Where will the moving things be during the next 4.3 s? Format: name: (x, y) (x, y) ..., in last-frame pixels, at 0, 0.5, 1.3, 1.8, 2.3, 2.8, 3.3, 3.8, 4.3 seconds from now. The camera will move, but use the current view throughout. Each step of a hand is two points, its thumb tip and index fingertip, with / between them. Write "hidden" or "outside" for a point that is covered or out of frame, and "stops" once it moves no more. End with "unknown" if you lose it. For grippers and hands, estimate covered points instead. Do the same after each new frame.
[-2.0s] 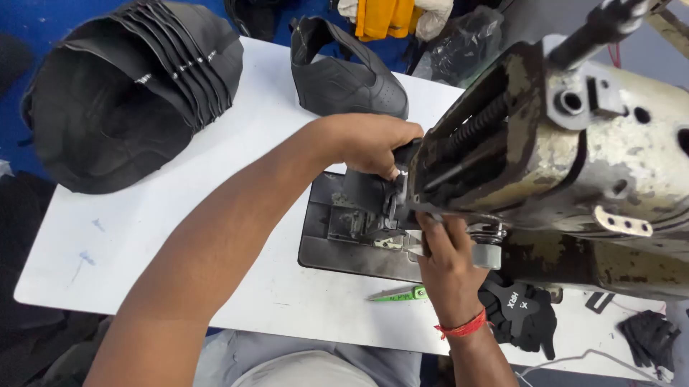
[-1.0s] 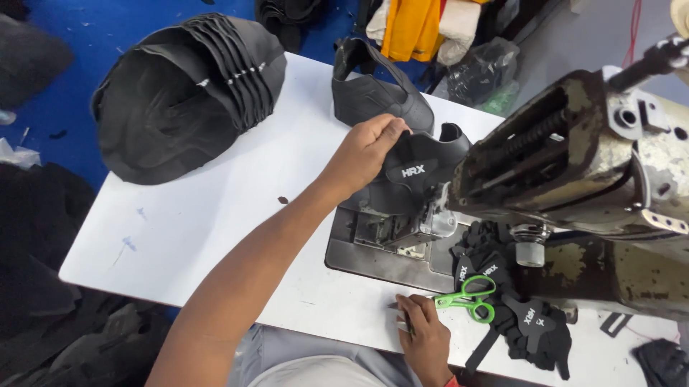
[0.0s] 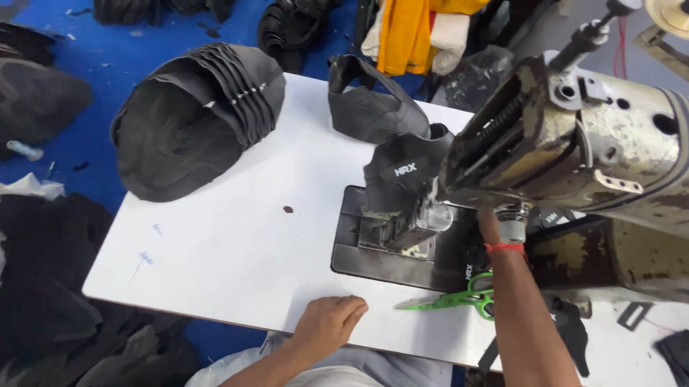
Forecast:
black shoe upper: (172, 140) (172, 140) (179, 165) (257, 241) (400, 332) (453, 320) (441, 321) (441, 303) (439, 306)
black HRX logo patch: hidden hidden (484, 272) (463, 289) (502, 316) (501, 293) (495, 310) (435, 311) (431, 317)
small green-handled thread snips: hidden hidden (510, 296) (494, 310) (539, 332) (564, 305) (556, 324) (491, 335) (484, 331)
left hand: (364, 311)/(361, 308) (361, 306)/(357, 303) (154, 185)/(128, 179) (275, 267)/(242, 222) (354, 331)/(368, 315) (435, 311)/(430, 264) (436, 337)/(416, 291) (425, 294)/(425, 264) (439, 301)/(425, 288)
right hand: (486, 200)/(490, 198) (517, 204)/(525, 202) (486, 287)/(491, 282) (468, 302)/(471, 295) (504, 324)/(502, 334) (518, 297)/(516, 289) (514, 311)/(518, 303) (448, 314)/(458, 298) (444, 316)/(451, 304)

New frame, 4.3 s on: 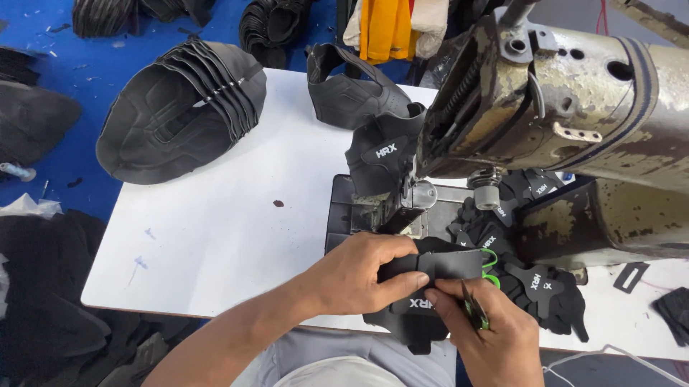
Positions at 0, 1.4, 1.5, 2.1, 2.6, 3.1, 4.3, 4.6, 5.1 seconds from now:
black shoe upper: (425, 288) (412, 272) (409, 262) (395, 234) (395, 233) (395, 230) (389, 217) stops
black HRX logo patch: (421, 300) (409, 274) (406, 265) (395, 234) (396, 231) (399, 227) (387, 202) stops
left hand: (424, 283)/(411, 272) (407, 249)/(399, 249) (405, 240)/(399, 239) (393, 209)/(387, 217) (393, 206)/(392, 210) (389, 217)/(387, 212) (384, 192)/(394, 183) (367, 161)/(364, 137) (393, 200)/(380, 157)
right hand: (434, 298)/(441, 286) (421, 262)/(456, 231) (422, 255)/(456, 223) (419, 239)/(417, 203) (438, 224)/(410, 212) (443, 213)/(418, 200) (407, 219)/(435, 201) (431, 224)/(416, 205) (414, 217)/(438, 207)

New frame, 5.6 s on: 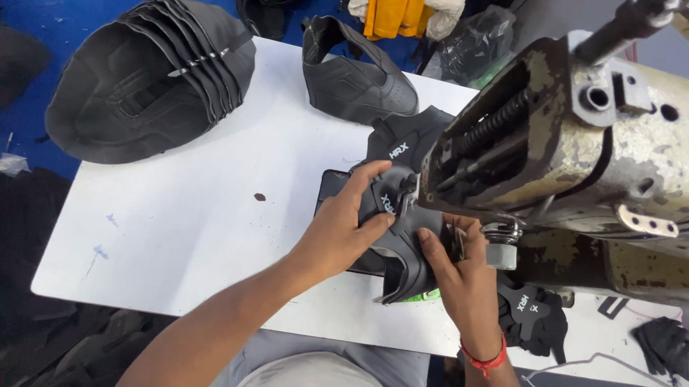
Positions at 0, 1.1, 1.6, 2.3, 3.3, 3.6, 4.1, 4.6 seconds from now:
black shoe upper with HRX logo: (407, 140) (407, 140) (407, 140) (407, 140) (307, 150) (320, 135) (346, 85) (346, 47)
black shoe upper: (393, 228) (395, 209) (395, 203) (390, 206) (330, 289) (330, 289) (330, 289) (386, 245)
black HRX logo patch: (389, 204) (381, 193) (380, 191) (374, 194) (386, 237) (387, 235) stops
small green-handled thread snips: hidden hidden hidden hidden (433, 288) (450, 282) (473, 275) (492, 269)
left hand: (390, 218)/(386, 163) (386, 205)/(364, 164) (386, 207)/(364, 166) (349, 151)/(347, 139) (318, 194)/(300, 170) (314, 204)/(301, 192) (303, 172)/(281, 151) (382, 257)/(387, 195)
right hand: (425, 234)/(439, 221) (428, 198)/(432, 173) (446, 195)/(454, 170) (489, 194)/(492, 182) (395, 283)/(424, 251) (347, 219)/(374, 203) (339, 194)/(374, 204) (463, 265)/(455, 252)

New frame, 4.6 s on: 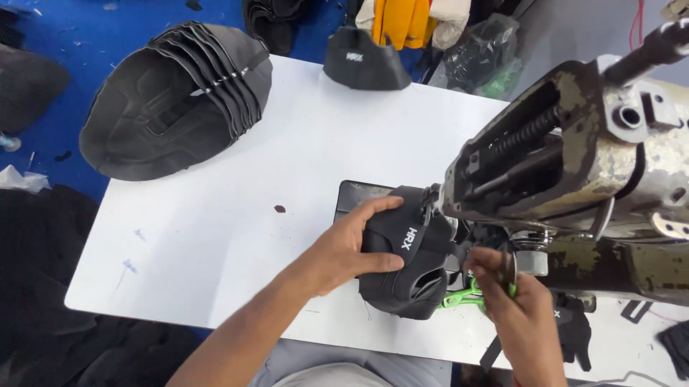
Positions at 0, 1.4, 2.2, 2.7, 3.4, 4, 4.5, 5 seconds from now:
small green-handled thread snips: (509, 275) (481, 244) (473, 238) (473, 239) (482, 243) (481, 244) (479, 244) (485, 243)
left hand: (402, 265)/(404, 204) (401, 226)/(390, 226) (403, 232)/(397, 214) (409, 235)/(398, 214) stops
right hand: (480, 272)/(471, 259) (445, 245)/(458, 260) (435, 242)/(449, 255) (434, 243)/(449, 252) (449, 247)/(441, 236) (445, 246)/(439, 237) (444, 243)/(437, 238) (451, 241)/(449, 232)

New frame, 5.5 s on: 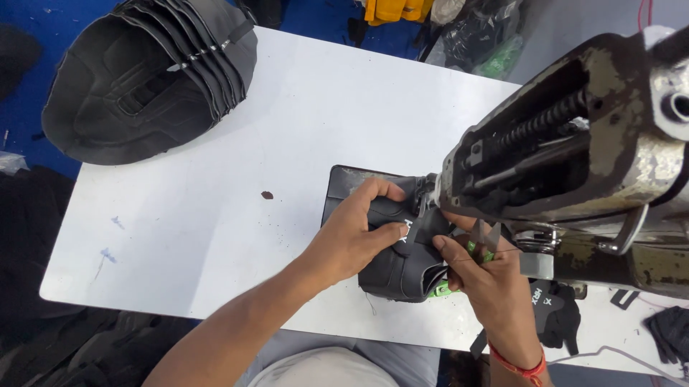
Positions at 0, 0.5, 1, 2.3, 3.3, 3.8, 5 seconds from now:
black shoe upper: (403, 242) (407, 237) (411, 235) (408, 230) (409, 216) (411, 208) (402, 204)
black HRX logo patch: (407, 231) (408, 221) (409, 223) (412, 219) (412, 202) (414, 196) (403, 188)
small green-handled thread snips: (483, 242) (482, 233) hidden (452, 278) (435, 303) (433, 295) (470, 263)
left hand: (405, 228)/(400, 199) (407, 219)/(399, 191) (406, 215)/(398, 187) (411, 239)/(412, 191) (410, 229)/(411, 177) (412, 222)/(410, 168) (393, 203)/(370, 151)
right hand: (441, 241)/(443, 216) (447, 228)/(443, 228) (464, 234)/(449, 224) (431, 262)/(442, 218) (413, 281)/(425, 248) (413, 273)/(426, 236) (439, 250)/(440, 217)

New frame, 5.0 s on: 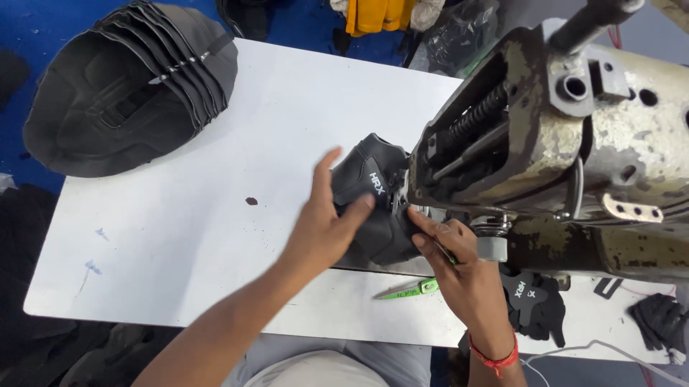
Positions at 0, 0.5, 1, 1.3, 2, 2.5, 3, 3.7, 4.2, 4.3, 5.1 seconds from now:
black shoe upper: (377, 199) (386, 217) (372, 219) (375, 221) (378, 217) (385, 215) (390, 200) (381, 190) (390, 170) (393, 168) (383, 172)
black HRX logo patch: (377, 184) (370, 201) (372, 203) (373, 204) (377, 207) (379, 212) hidden hidden (398, 162) (398, 163) (385, 172)
small green-handled thread snips: (445, 252) (432, 262) (420, 271) (411, 279) (419, 254) (423, 251) (430, 230) (428, 240) (456, 269) (442, 280) (398, 322)
left hand: (367, 198)/(344, 150) (381, 184)/(373, 168) (371, 221)/(365, 202) (371, 222)/(363, 209) (375, 222)/(371, 204) (379, 224)/(380, 184) (382, 211)/(378, 172) (389, 178)/(403, 167) (415, 155)/(408, 137) (424, 143)/(403, 139) (388, 133)/(373, 154)
right hand: (415, 241)/(414, 210) (443, 222)/(446, 207) (412, 257)/(402, 224) (410, 261)/(398, 228) (419, 239)/(406, 210) (425, 231)/(411, 207) (427, 213)/(416, 195) (435, 228)/(427, 210) (437, 238)/(444, 224) (428, 265)/(430, 257) (394, 327)/(389, 300)

